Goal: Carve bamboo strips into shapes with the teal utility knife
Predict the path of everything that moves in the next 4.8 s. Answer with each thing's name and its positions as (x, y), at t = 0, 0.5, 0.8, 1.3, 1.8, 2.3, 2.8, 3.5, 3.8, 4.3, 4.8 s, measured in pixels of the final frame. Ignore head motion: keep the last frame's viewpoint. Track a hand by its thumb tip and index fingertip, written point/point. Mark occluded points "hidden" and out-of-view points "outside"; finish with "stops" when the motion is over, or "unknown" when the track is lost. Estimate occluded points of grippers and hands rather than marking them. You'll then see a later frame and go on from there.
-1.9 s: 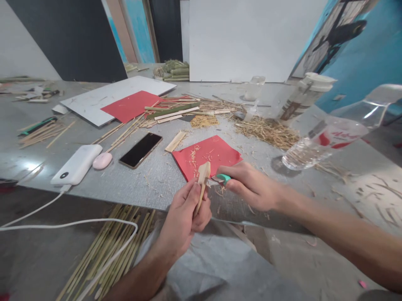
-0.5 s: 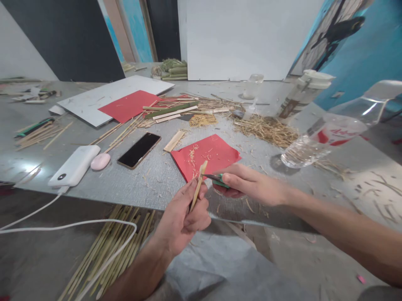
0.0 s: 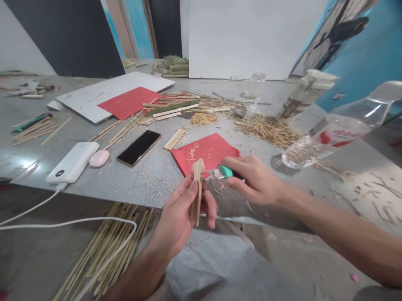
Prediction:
teal and black utility knife: (227, 172) (222, 177) (219, 180) (218, 180) (218, 181) (216, 182) (223, 179) (219, 180) (223, 187) (221, 179) (225, 190)
left hand: (199, 179)/(207, 188) (216, 192)/(206, 190) (223, 186)/(210, 199) (221, 181)/(205, 204) (220, 184)/(205, 209) (218, 184)/(198, 214) (202, 182)/(206, 189) (199, 181)/(202, 196) (197, 180)/(202, 197) (195, 180)/(203, 195) (195, 181)/(202, 199)
right hand: (222, 181)/(232, 182) (215, 187)/(222, 181) (215, 188)/(220, 181) (214, 189)/(219, 182) (212, 191)/(222, 185) (211, 192)/(222, 187) (219, 182)/(231, 190) (217, 181)/(230, 195) (217, 179)/(224, 200) (219, 181)/(228, 193) (219, 179)/(224, 203)

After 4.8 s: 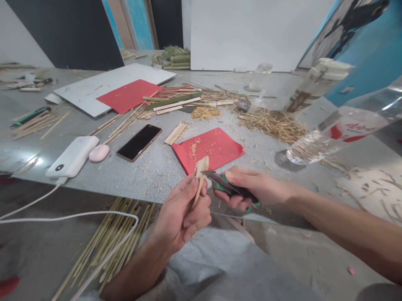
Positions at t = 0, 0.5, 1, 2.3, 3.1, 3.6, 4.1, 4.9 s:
teal and black utility knife: (227, 186) (225, 179) (230, 188) (223, 176) (221, 179) (224, 173) (219, 181) (219, 179)
right hand: (221, 175)/(226, 199) (222, 175)/(234, 194) (225, 174)/(231, 204) (217, 188)/(227, 179) (214, 190)/(225, 183) (217, 185)/(225, 175) (214, 191)/(225, 184) (214, 189)/(223, 178)

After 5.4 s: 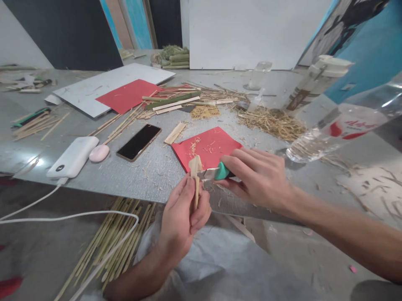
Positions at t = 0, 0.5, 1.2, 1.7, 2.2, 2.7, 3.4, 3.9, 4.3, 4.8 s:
flat carved bamboo strip: (197, 180) (196, 180) (203, 185) (202, 185) (200, 186) (199, 183) (200, 186) (199, 185) (196, 183) (195, 183)
teal and black utility knife: (222, 171) (224, 175) (223, 183) (222, 181) (223, 175) (219, 184) (223, 176) (221, 180) (235, 175) (223, 175)
left hand: (195, 174)/(197, 197) (193, 173)/(197, 197) (207, 184)/(206, 206) (205, 176)/(207, 204) (199, 175)/(205, 200) (198, 173)/(204, 200) (201, 176)/(201, 207) (198, 176)/(201, 208) (193, 172)/(201, 198) (194, 172)/(195, 200)
right hand: (213, 178)/(222, 168) (220, 186)/(221, 178) (219, 196)/(218, 182) (218, 194)/(220, 178) (217, 187)/(222, 175) (214, 196)/(218, 182) (218, 188)/(222, 175) (216, 194)/(220, 179) (227, 186)/(225, 169) (221, 184)/(222, 180)

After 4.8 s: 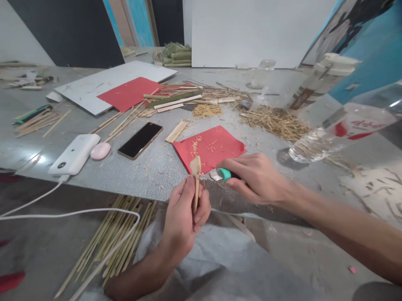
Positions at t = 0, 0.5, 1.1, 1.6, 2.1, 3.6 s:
right hand: (223, 183)/(224, 179) (222, 180)/(227, 180) (219, 176)/(234, 191) (224, 177)/(228, 189) (218, 184)/(230, 188) (219, 183)/(233, 186)

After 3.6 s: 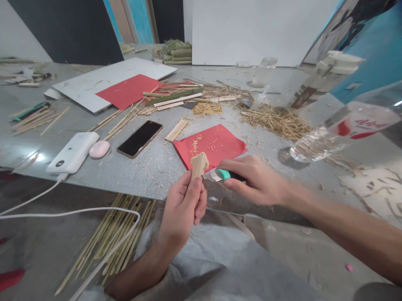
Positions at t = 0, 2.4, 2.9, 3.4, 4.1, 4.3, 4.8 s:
flat carved bamboo strip: (197, 174) hidden hidden hidden (181, 169) stops
teal and black utility knife: (225, 175) (222, 164) (222, 163) (224, 161) stops
right hand: (220, 183)/(234, 185) (215, 167)/(225, 173) (215, 167)/(226, 173) (216, 163)/(224, 171) stops

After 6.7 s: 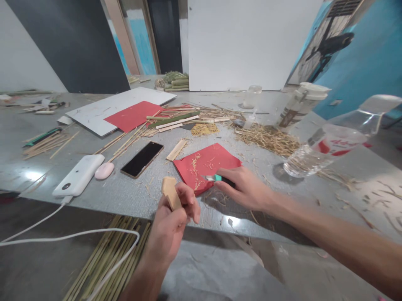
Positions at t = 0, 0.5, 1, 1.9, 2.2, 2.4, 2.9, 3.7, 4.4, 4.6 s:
flat carved bamboo strip: (173, 197) (177, 199) (177, 199) (180, 200) (178, 200) (182, 200) stops
left hand: (191, 219)/(188, 206) (189, 220)/(189, 208) (192, 219)/(189, 207) (192, 222)/(193, 211) (194, 217)/(191, 212) (195, 208)/(197, 209) (196, 191)/(197, 215) (199, 194)/(195, 215) (199, 193)/(198, 213) (197, 190)/(196, 210)

